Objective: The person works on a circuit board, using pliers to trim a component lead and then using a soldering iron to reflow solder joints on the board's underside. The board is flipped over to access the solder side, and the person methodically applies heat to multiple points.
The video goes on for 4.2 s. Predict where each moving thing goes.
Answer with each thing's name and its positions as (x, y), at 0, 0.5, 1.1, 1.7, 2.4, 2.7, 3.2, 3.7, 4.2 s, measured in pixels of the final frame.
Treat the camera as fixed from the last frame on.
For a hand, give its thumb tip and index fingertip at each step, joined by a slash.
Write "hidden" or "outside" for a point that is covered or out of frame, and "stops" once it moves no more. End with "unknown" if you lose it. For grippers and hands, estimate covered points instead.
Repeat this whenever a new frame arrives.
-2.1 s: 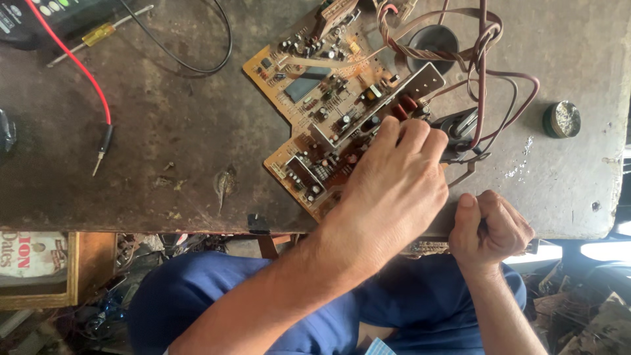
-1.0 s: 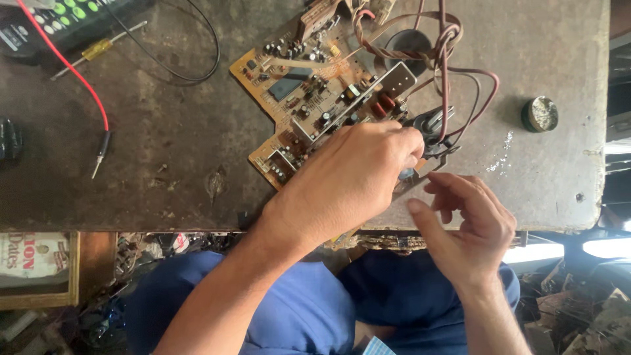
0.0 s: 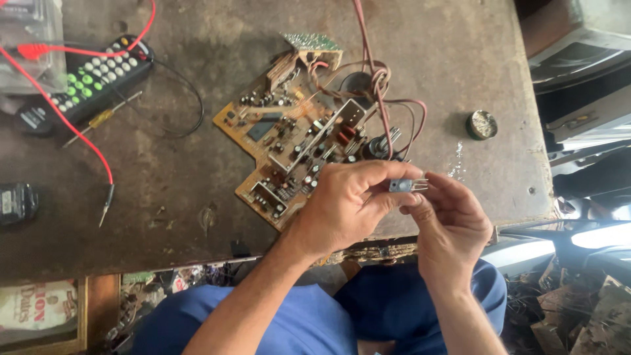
brown circuit board with wires: (304, 150) (304, 150) (304, 150) (304, 150) (304, 150) (304, 150) (292, 156) (295, 153) (295, 151)
small three-legged transistor: (403, 185) (394, 195) (382, 206) (371, 203) (334, 194) hidden hidden hidden hidden
left hand: (412, 195)/(418, 170) (404, 206)/(408, 178) (384, 213)/(393, 192) (376, 210)/(374, 191) (333, 203)/(338, 176) (296, 199)/(306, 184) (291, 203)/(285, 202) stops
right hand: (413, 197)/(428, 175) (412, 200)/(420, 185) (410, 208)/(402, 198) (401, 206)/(391, 196) (418, 209)/(406, 209) (422, 197)/(419, 207) (402, 195)/(404, 204) stops

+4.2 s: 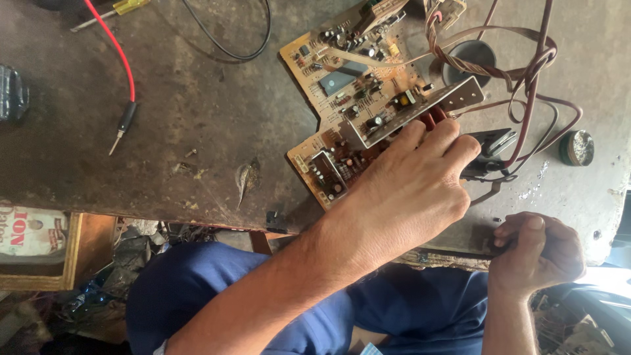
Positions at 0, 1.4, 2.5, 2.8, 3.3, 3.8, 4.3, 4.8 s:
brown circuit board with wires: (385, 116) (384, 134) (394, 119) (400, 111) (391, 114) (370, 108) (370, 105) (375, 104)
left hand: (428, 200)/(422, 194) (538, 293)/(529, 272) (465, 261)/(465, 249) (456, 260)/(445, 246) (453, 258)/(443, 219) (410, 252)/(420, 238) (395, 254)/(420, 228) (404, 250)/(412, 231)
right hand: (537, 221)/(525, 225) (603, 274)/(573, 283) (551, 276)/(548, 262) (273, 260)/(264, 235) (202, 222)/(192, 205) (478, 250)/(470, 240) (422, 223)/(433, 208) (428, 215)/(442, 212)

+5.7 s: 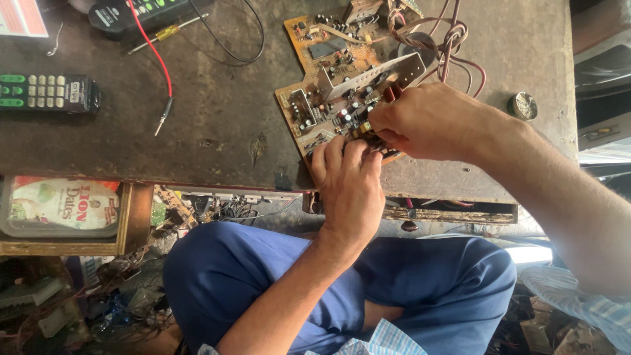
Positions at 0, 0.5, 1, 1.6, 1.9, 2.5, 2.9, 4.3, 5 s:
brown circuit board with wires: (352, 89) (352, 90) (355, 104) (359, 105) (360, 104) (369, 117) (382, 132) (368, 101) (374, 102)
tiny metal nut: (466, 170) (466, 170) hidden hidden hidden hidden hidden (409, 155) (411, 155)
left hand: (376, 163)/(376, 151) (379, 162)/(377, 154) (393, 186)/(390, 173) (399, 181)/(397, 169) (397, 184)/(396, 169) (410, 186)/(424, 143) (411, 195)/(426, 143) (407, 165)/(421, 122) (408, 166)/(424, 122)
right hand: (385, 133)/(396, 132) (389, 139)/(399, 135) (398, 155)/(408, 148) (411, 158)/(412, 147) (413, 163)/(416, 153) (443, 182)/(433, 154) (491, 185)/(506, 163) (413, 158)/(419, 151) (412, 162)/(419, 152)

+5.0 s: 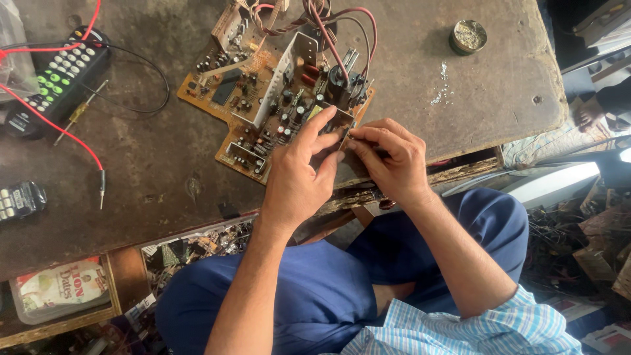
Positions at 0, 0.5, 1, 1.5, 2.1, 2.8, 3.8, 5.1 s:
right hand: (354, 143)/(355, 131) (355, 142)/(356, 133) (353, 138)/(356, 133) (352, 142)/(355, 133) (353, 142)/(356, 132) (352, 136)/(355, 134) (373, 143)/(363, 127) (377, 147)/(361, 132)

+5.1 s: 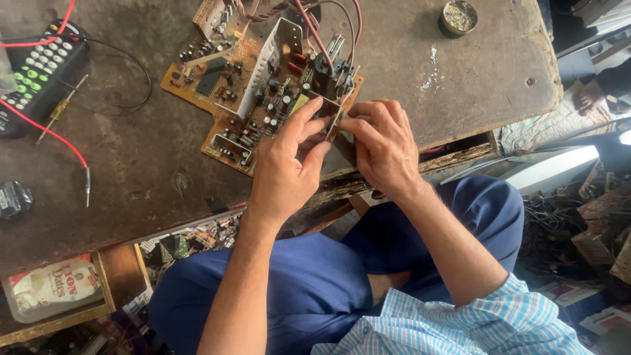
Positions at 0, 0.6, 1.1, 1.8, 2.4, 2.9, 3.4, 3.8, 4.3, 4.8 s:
brown circuit board with wires: (258, 94) (279, 113) (291, 118) (282, 114) (282, 111) (289, 113) (285, 115) (286, 113) (277, 105) (259, 102)
worn wooden tool drawer with knob: (355, 182) (377, 187) (405, 200) (384, 190) stops
colored wire bundle with white connector: hidden hidden (366, 216) (341, 211) (359, 193) (316, 213) (405, 170) (399, 162) stops
red and yellow handled pliers: hidden hidden (470, 208) (470, 208) (470, 208) (470, 208) (446, 196) (537, 188) (519, 191) (515, 184)
left hand: (326, 143)/(319, 97) (335, 153)/(337, 123) (343, 152)/(345, 122) (339, 150)/(338, 119) (335, 149)/(335, 120) (343, 147)/(343, 117) (339, 149)/(339, 120) (338, 149)/(338, 121) (331, 147)/(330, 120) (325, 147)/(325, 119)
right hand: (364, 136)/(345, 120) (362, 227)/(374, 186) (401, 266)/(401, 237) (379, 214)/(377, 200) (431, 210)/(419, 201) (368, 246)/(340, 240) (450, 201)/(433, 184) (515, 212)/(527, 156) (501, 195)/(525, 195) (524, 203)/(530, 190)

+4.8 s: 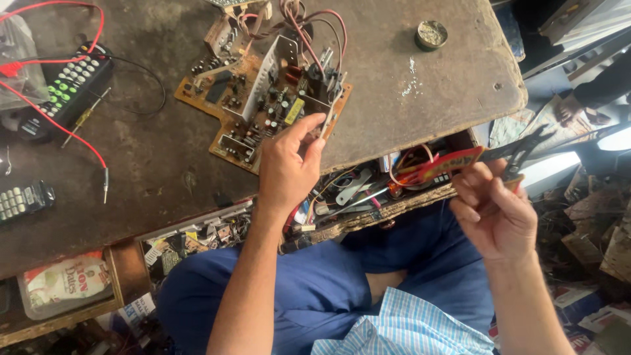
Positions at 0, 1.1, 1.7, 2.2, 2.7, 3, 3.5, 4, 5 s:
brown circuit board with wires: (263, 102) (269, 127) (265, 123) (285, 101) (278, 113) (265, 126) (266, 133) stops
red and yellow handled pliers: (490, 167) (412, 170) (398, 173) (395, 168) (401, 167) (381, 178) (372, 161) stops
left hand: (321, 141)/(320, 116) (347, 162)/(336, 141) (353, 175)/(335, 139) (359, 138)/(356, 124) (349, 146)/(349, 136) (338, 160)/(332, 153) (334, 164)/(329, 148) stops
right hand: (499, 182)/(502, 170) (433, 193)/(406, 154) (427, 180)/(379, 152) (387, 165)/(379, 148) (397, 179)/(383, 167) (380, 196)/(380, 144) (371, 189)/(380, 135) (371, 184)/(380, 138) (374, 178)/(383, 142)

